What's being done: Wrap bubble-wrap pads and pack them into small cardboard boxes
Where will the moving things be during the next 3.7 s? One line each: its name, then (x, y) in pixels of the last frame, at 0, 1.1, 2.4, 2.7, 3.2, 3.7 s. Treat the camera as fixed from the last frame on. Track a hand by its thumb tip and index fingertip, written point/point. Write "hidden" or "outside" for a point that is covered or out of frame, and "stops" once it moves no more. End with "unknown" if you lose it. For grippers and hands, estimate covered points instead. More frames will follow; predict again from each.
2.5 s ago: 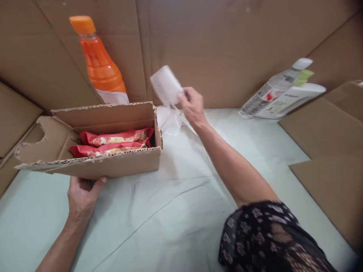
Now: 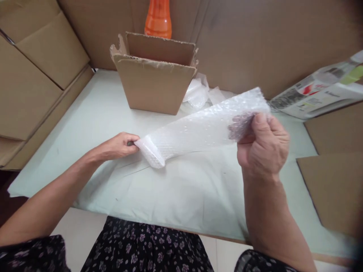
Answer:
bubble-wrap strip: (201, 130) (162, 148) (153, 158) (153, 148) (150, 154) (149, 153)
left hand: (140, 149)/(138, 150) (140, 156)/(147, 148) (131, 205)/(144, 168) (143, 164)/(143, 144) (143, 181)/(148, 163) (138, 174)/(140, 158)
right hand: (254, 114)/(249, 117) (154, 159)/(149, 148) (176, 180)/(163, 182) (174, 173)/(175, 152) (161, 178)/(157, 177) (164, 182)/(155, 178)

